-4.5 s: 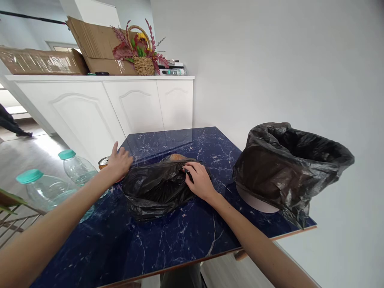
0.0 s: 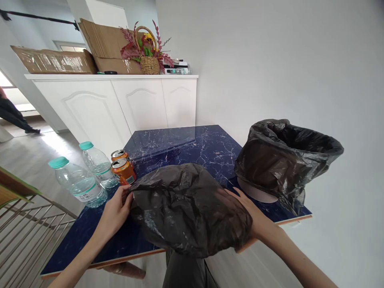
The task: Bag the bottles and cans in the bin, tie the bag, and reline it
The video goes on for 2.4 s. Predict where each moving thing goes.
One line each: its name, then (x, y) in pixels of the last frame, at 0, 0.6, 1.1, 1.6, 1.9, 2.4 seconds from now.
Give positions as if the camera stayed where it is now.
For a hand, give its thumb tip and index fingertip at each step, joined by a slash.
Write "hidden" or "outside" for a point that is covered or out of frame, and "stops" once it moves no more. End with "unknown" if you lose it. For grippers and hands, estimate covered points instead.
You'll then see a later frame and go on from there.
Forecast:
black plastic trash bag: (189, 210) (180, 220) (194, 218) (189, 219) (185, 214) (188, 210)
left hand: (137, 191)/(135, 189) (154, 224)/(161, 200) (163, 228)/(169, 200) (156, 219)/(159, 193) (157, 223)/(163, 200) (150, 254)/(159, 221)

